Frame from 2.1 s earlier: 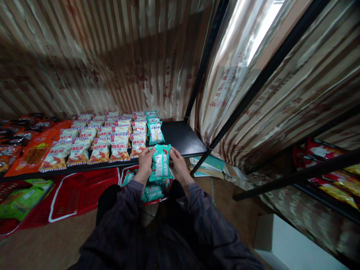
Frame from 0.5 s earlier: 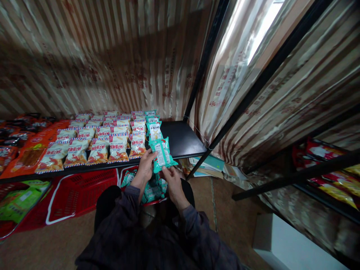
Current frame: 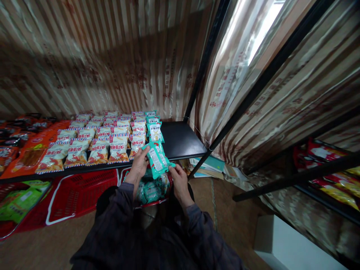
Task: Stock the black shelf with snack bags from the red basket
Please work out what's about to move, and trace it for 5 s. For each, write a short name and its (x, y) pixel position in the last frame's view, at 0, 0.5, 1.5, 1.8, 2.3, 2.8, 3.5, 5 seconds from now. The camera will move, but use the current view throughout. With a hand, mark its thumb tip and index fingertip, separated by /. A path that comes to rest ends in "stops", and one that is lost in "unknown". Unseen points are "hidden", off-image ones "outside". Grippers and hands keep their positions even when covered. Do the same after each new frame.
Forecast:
teal and white snack bag: (157, 159) (156, 162) (158, 160) (164, 161) (167, 163) (162, 165) (164, 172) (161, 151)
left hand: (151, 148)/(149, 148) (151, 147)/(148, 147) (156, 146)/(154, 149) (155, 146)/(156, 149) (158, 152)/(157, 153) (158, 150)/(155, 154) (164, 155)/(162, 157) (157, 159)/(156, 156)
right hand: (169, 167)/(170, 171) (170, 172)/(169, 176) (155, 177)/(163, 159) (159, 173)/(170, 157) (172, 170)/(172, 158) (167, 171)/(167, 163) (170, 156)/(170, 157) (167, 163)/(167, 162)

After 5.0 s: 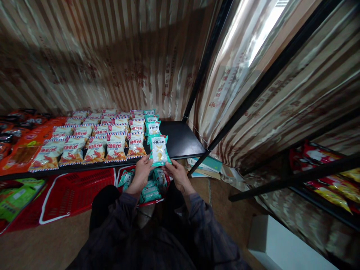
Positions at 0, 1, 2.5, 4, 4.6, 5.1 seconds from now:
teal and white snack bag: (159, 151) (164, 148) (157, 141) stops
left hand: (155, 159)/(154, 155) (163, 154)/(160, 150) (154, 149)/(149, 141) stops
right hand: (165, 163)/(165, 162) (171, 158)/(171, 153) (164, 149)/(164, 147) (163, 143)/(165, 138) (163, 144)/(165, 139) (162, 140)/(162, 138)

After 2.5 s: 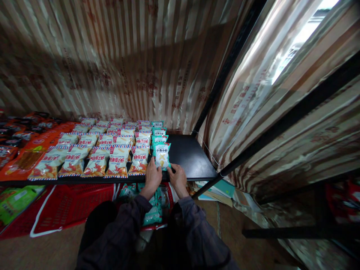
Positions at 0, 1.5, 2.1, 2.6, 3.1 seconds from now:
right hand: (169, 167)/(169, 165) (169, 162)/(171, 155) (168, 163)/(171, 156) (168, 158)/(167, 154) (169, 160)/(169, 155)

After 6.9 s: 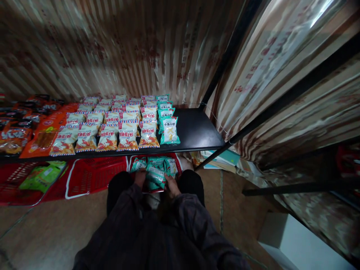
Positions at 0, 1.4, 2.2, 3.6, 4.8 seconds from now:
teal and white snack bag: (156, 178) (168, 176) (162, 172) (165, 161) (165, 160)
left hand: (146, 173)/(147, 173) (157, 184)/(158, 176) (160, 179)/(158, 171) (162, 165)/(164, 161) (160, 161)/(155, 148)
right hand: (165, 174)/(163, 174) (171, 161)/(172, 164) (170, 159)/(168, 158) (170, 158)/(171, 146) (170, 166)/(170, 151)

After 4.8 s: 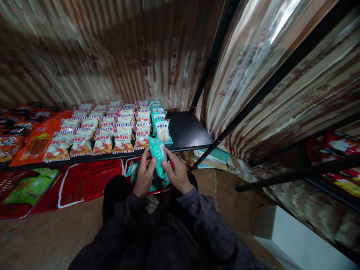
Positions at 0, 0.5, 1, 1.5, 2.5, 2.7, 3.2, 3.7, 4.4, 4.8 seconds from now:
teal and white snack bag: (159, 157) (162, 158) (160, 165) (158, 158) (165, 162) (169, 159) (178, 153) (180, 149) (187, 129) (184, 121)
left hand: (154, 158)/(149, 147) (149, 153)/(147, 149) (154, 149)/(151, 152) (150, 141)/(148, 143) (161, 143)/(159, 145) (166, 142)/(164, 145) (176, 146)/(171, 143) (179, 141)/(174, 140) (183, 122)/(183, 125) (180, 117)/(179, 115)
right hand: (164, 162)/(163, 149) (168, 165)/(165, 155) (168, 172)/(162, 163) (164, 173)/(163, 164) (176, 155)/(169, 151) (175, 152)/(171, 147) (185, 145)/(181, 142) (186, 141)/(184, 140) (190, 130)/(193, 123) (187, 124)/(191, 118)

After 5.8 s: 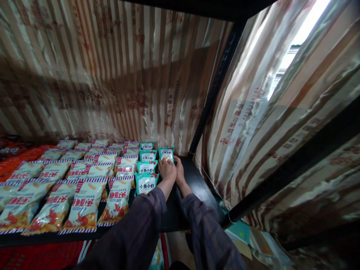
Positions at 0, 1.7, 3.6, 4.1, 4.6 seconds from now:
teal and white snack bag: (166, 157) (161, 151) hidden hidden (161, 156)

